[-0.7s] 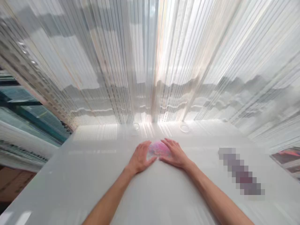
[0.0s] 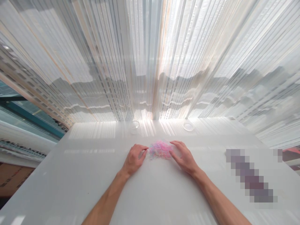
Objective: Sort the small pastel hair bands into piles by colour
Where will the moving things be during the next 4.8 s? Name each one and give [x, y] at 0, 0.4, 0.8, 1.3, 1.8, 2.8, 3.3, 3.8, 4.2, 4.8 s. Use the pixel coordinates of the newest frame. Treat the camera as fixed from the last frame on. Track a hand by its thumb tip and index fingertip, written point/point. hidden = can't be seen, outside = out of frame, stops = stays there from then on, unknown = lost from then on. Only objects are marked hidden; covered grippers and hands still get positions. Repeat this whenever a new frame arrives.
light blue hair band: hidden hidden hidden hidden hidden hidden [163, 157] [164, 157] [164, 157] [146, 159]
left hand: [146, 152]/[148, 150] [157, 153]/[160, 147] [152, 148]/[154, 147] [151, 147]/[152, 145] [159, 158]/[162, 157] [161, 161]/[163, 156] [160, 161]/[162, 160] [159, 162]/[162, 161] [159, 161]/[161, 160] [140, 159]/[141, 160]
right hand: [171, 151]/[169, 143] [169, 154]/[167, 149] [171, 152]/[168, 152] [171, 152]/[169, 151] [166, 160]/[162, 157] [167, 158]/[164, 159] [166, 160]/[163, 161] [166, 161]/[164, 160] [166, 161]/[164, 162] [173, 150]/[170, 151]

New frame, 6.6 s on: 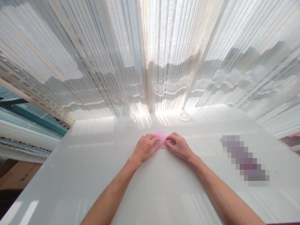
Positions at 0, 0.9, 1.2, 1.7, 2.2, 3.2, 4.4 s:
peach hair band: hidden [159, 142] [150, 157] [151, 174] [153, 182] [138, 169] [144, 168]
left hand: [158, 143]/[160, 142] [158, 143]/[160, 142] [148, 160]/[150, 159] [147, 177]/[149, 176] [150, 186]/[151, 186] [133, 170]/[137, 169] [136, 184]/[141, 182]
right hand: [166, 141]/[165, 142] [166, 140]/[165, 142] [165, 140]/[164, 140] [156, 172]/[155, 172] [155, 182]/[155, 187] [166, 181]/[164, 183] [166, 170]/[165, 171]

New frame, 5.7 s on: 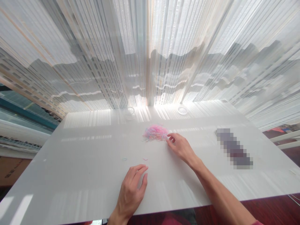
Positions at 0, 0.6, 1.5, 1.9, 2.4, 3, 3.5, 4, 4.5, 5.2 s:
small tangle of pink hair bands: hidden hidden [167, 168] [164, 171] [160, 171] [160, 174] hidden hidden hidden [169, 189]
left hand: [144, 175]/[148, 169] [150, 174]/[154, 170] [163, 175]/[162, 163] [161, 173]/[164, 171] [158, 173]/[159, 171] [155, 180]/[159, 179] [160, 176]/[161, 171] [153, 180]/[156, 180] [157, 181]/[159, 178] [161, 174]/[163, 175]
right hand: [168, 140]/[167, 137] [164, 134]/[163, 134] [168, 169]/[167, 172] [168, 173]/[166, 175] [171, 172]/[169, 173] [170, 173]/[167, 174] [171, 174]/[169, 176] [172, 181]/[169, 180] [175, 184]/[171, 182] [176, 180]/[173, 178]

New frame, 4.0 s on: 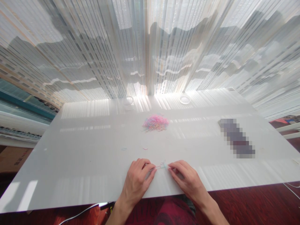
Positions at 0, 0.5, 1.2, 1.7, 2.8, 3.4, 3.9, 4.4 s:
turquoise hair band: [164, 166] [163, 166] [164, 164] [165, 166] [163, 168] [160, 153] [163, 148] [163, 148]
left hand: [153, 168]/[155, 168] [156, 169]/[158, 166] [161, 163]/[163, 163] [162, 166]/[164, 167] [160, 169]/[162, 171] [157, 154]/[159, 154] [155, 151]/[157, 151] [145, 171]/[146, 167]
right hand: [171, 169]/[168, 168] [174, 172]/[171, 170] [176, 169]/[173, 167] [177, 168]/[174, 166] [177, 169]/[174, 167] [179, 168]/[177, 167] [179, 167]/[177, 166] [165, 148]/[163, 149]

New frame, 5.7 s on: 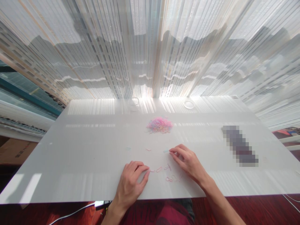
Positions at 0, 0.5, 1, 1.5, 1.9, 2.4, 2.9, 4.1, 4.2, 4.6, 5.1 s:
purple hair band: [169, 167] [169, 166] [172, 167] [186, 152] [181, 149] stops
lilac hair band: hidden hidden [166, 167] [166, 167] [166, 167] [167, 167] [170, 159] [170, 176] [168, 176] stops
left hand: [146, 171]/[149, 170] [148, 171]/[151, 171] [149, 172]/[151, 171] [150, 172]/[152, 171] [150, 171]/[152, 171] [151, 171]/[153, 170] [150, 170]/[152, 170] [165, 177]/[168, 177] [164, 178]/[167, 177] [162, 178]/[166, 176] [159, 177]/[164, 176]
right hand: [172, 153]/[169, 154] [174, 170]/[172, 168] [176, 168]/[175, 171] [188, 153]/[187, 154] [183, 151]/[182, 151] [174, 168]/[171, 165] [169, 157]/[169, 164] [177, 179]/[172, 175] [176, 181]/[171, 176] [176, 183]/[172, 176] [173, 177]/[171, 174]

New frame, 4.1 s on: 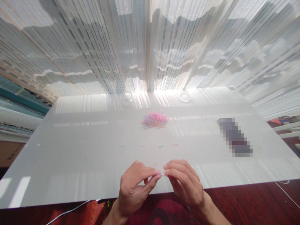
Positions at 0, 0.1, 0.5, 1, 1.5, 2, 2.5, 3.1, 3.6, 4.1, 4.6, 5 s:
purple hair band: [176, 145] [176, 145] [176, 145] [176, 145] [176, 145] [177, 144] [181, 143] stops
lilac hair band: [163, 173] [161, 173] [161, 172] [160, 171] [179, 144] [178, 144] [181, 142] stops
pink hair band: hidden hidden hidden hidden [148, 168] [147, 169] [146, 169] [147, 168] [141, 166] [149, 165] [155, 173] [153, 168]
left hand: [158, 174]/[161, 175] [158, 175]/[160, 175] [156, 175]/[159, 173] [152, 174]/[157, 174] [143, 172]/[147, 171] [141, 173]/[145, 172] [139, 174]/[142, 173] [143, 170]/[145, 167] [138, 161]/[139, 165] [146, 167]/[148, 166] [151, 174]/[153, 175] [149, 168]/[150, 169]
right hand: [171, 175]/[165, 172] [170, 177]/[163, 173] [170, 179]/[164, 174] [166, 174]/[163, 172] [181, 147]/[179, 145] [178, 148]/[178, 144] [183, 143]/[182, 143] [183, 164]/[181, 164] [181, 165]/[179, 164] [181, 165]/[179, 165] [161, 174]/[157, 172] [159, 171]/[154, 173]

